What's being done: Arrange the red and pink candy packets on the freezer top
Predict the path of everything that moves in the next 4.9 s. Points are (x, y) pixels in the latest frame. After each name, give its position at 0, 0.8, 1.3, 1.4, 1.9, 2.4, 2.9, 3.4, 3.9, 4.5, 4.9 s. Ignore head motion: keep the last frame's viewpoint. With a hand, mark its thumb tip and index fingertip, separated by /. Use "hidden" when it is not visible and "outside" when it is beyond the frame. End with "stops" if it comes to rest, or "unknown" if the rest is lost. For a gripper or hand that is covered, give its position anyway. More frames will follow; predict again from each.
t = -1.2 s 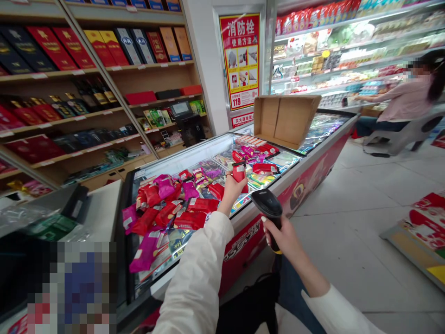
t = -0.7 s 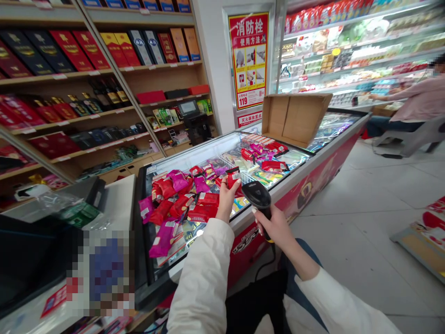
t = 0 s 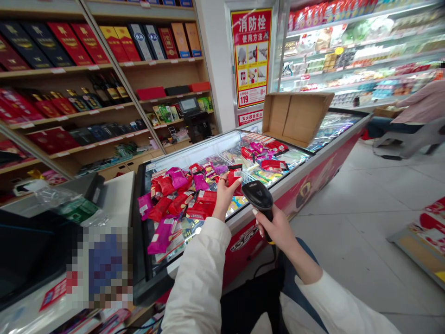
black barcode scanner: (259, 197) (291, 196) (286, 196) (284, 198) (266, 197) (270, 199) (275, 200) (283, 196) (276, 195) (268, 194) (268, 195)
red candy packet: (234, 176) (227, 183) (227, 183) (227, 183) (227, 183) (227, 183) (227, 183) hidden hidden hidden hidden
red candy packet: (274, 165) (279, 163) (268, 172) (261, 173) (243, 177) (247, 176) (203, 173) hidden hidden hidden hidden
red candy packet: (248, 154) (248, 154) (248, 154) (248, 154) (248, 154) (248, 154) (248, 154) (246, 151) (245, 162) (243, 176) (242, 177)
left hand: (240, 176)/(232, 172) (275, 169)/(278, 157) (272, 171)/(262, 169) (265, 174)/(256, 172) (251, 183)/(245, 178) (252, 180)/(239, 171) (208, 171)/(202, 167) (246, 154)/(252, 148) unknown
right hand: (252, 210)/(256, 214) (281, 206)/(285, 216) (279, 207)/(282, 217) (276, 207)/(279, 217) (260, 210)/(264, 212) (264, 210)/(269, 215) (268, 211)/(273, 218) (276, 205)/(281, 214) unknown

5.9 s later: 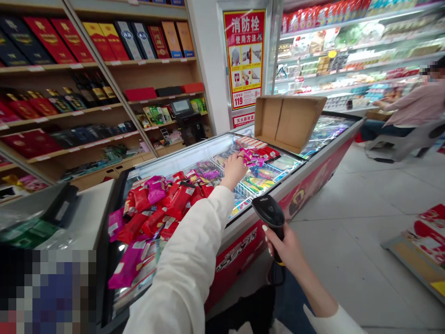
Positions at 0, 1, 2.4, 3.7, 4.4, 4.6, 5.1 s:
black barcode scanner: (269, 212) (263, 218) (252, 223) (266, 213) (258, 221) stops
pink candy packet: (245, 158) (234, 180) (168, 182) (169, 178) stops
pink candy packet: hidden (246, 164) (246, 164) (241, 177) (235, 191) (225, 184) (203, 179)
left hand: (244, 166)/(242, 152) (230, 172)/(231, 172) (159, 175)/(147, 177) (233, 168)/(230, 168) (229, 182)/(226, 182) (215, 175)/(212, 175) (185, 177)/(186, 172)
right hand: (262, 225)/(268, 233) (254, 233)/(259, 237) (247, 240)/(253, 243) (258, 228)/(264, 234) (252, 238)/(258, 243) (253, 239)/(258, 243) (252, 236)/(257, 239)

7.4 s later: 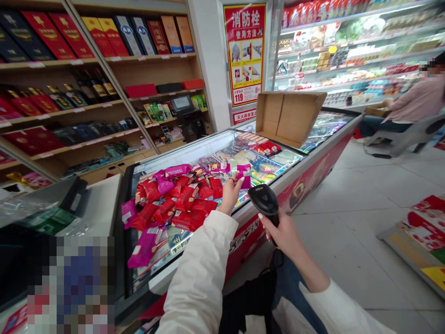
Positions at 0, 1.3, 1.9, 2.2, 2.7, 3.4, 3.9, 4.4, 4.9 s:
black barcode scanner: (264, 201) (293, 196) (283, 203) (290, 205) (272, 205) (263, 205) (274, 205) (283, 198) (293, 196)
red candy packet: (265, 149) (269, 147) (259, 166) (265, 167) (242, 181) (241, 183) (224, 163) (213, 189) (213, 189)
right hand: (259, 214)/(263, 219) (286, 203)/(289, 212) (277, 215)/(281, 222) (282, 217)/(286, 224) (266, 218)/(271, 225) (258, 219)/(262, 222) (268, 217)/(273, 224) (278, 206)/(281, 216) (288, 201)/(289, 211)

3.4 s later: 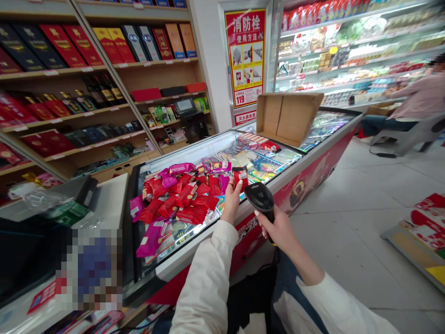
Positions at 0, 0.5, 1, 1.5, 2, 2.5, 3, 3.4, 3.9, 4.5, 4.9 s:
black barcode scanner: (260, 199) (270, 198) (280, 193) (290, 191) (288, 193) (264, 201) (257, 204) (257, 205) (256, 204) (223, 230) (221, 231)
red candy packet: (240, 179) (225, 160) (215, 185) stops
red candy packet: (271, 147) (271, 147) (271, 147) (273, 146) (262, 156) (237, 185) (233, 185) (230, 185) (220, 182) stops
left hand: (242, 179)/(242, 176) (221, 157)/(218, 157) (249, 153)/(251, 143) (271, 146)/(277, 143) (266, 145)/(262, 151) (243, 182)/(236, 177) unknown
right hand: (255, 211)/(259, 214) (265, 209)/(270, 216) (274, 200)/(278, 210) (284, 195)/(286, 205) (280, 201)/(284, 211) (257, 213)/(262, 219) (251, 218)/(256, 222) (251, 219)/(257, 224) (250, 217)/(250, 222) (243, 186)/(241, 195) (219, 189)/(228, 182)

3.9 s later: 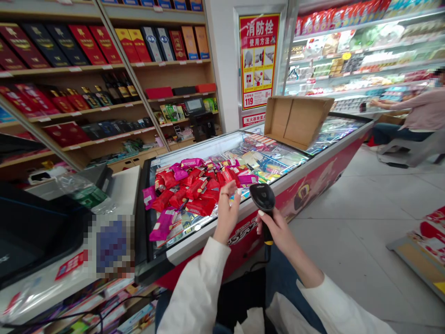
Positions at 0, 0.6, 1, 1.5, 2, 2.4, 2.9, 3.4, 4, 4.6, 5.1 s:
black barcode scanner: (263, 199) (231, 221) (228, 223) (234, 225) (248, 226) (246, 224) (234, 219) (235, 220) (240, 220) (238, 211) (237, 214)
pink candy packet: (247, 179) (247, 179) (247, 179) (247, 179) (247, 179) (247, 179) (247, 179) (242, 177) (242, 169) (245, 170) (249, 168)
red candy packet: (229, 175) (229, 175) (228, 176) (246, 176) (257, 184) (254, 182) (265, 156) (262, 147) stops
left hand: (241, 191)/(237, 183) (247, 230)/(241, 232) (240, 232)/(236, 230) (247, 237)/(241, 235) (259, 242)/(251, 238) (256, 238)/(251, 241) (242, 229)/(239, 230) (245, 230)/(240, 230) (249, 231)/(244, 227) (248, 222)/(242, 218) (246, 224)/(241, 222)
right hand: (257, 210)/(257, 215) (252, 181)/(248, 191) (226, 184)/(235, 178) (255, 174)/(259, 169) (262, 174)/(257, 175) (258, 176)/(256, 175) (270, 146)/(272, 150) (251, 178)/(253, 180) (243, 177)/(245, 174) (244, 180)/(245, 177) (249, 175)/(254, 172)

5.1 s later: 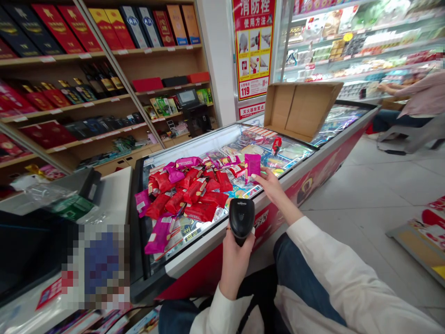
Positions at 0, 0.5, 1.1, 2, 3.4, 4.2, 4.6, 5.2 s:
black barcode scanner: (241, 219) (235, 222) (239, 223) (241, 217) hidden (234, 211) (231, 217) (234, 211)
pink candy packet: (229, 160) (229, 160) (229, 160) (229, 160) (229, 160) (229, 160) (225, 162) (241, 173)
pink candy packet: (253, 167) (264, 150) (270, 152) stops
red candy packet: (238, 170) (238, 170) (246, 163) (247, 167) (257, 161) stops
shallow cardboard box: (301, 110) (301, 110) (301, 110) (301, 110) (312, 112) (307, 113) stops
right hand: (252, 173)/(256, 170) (260, 156)/(256, 150) (248, 166)/(247, 165) (248, 164)/(249, 168) (321, 137)/(335, 129) (273, 147)/(272, 142) (230, 167)/(224, 159) (232, 185)/(236, 176)

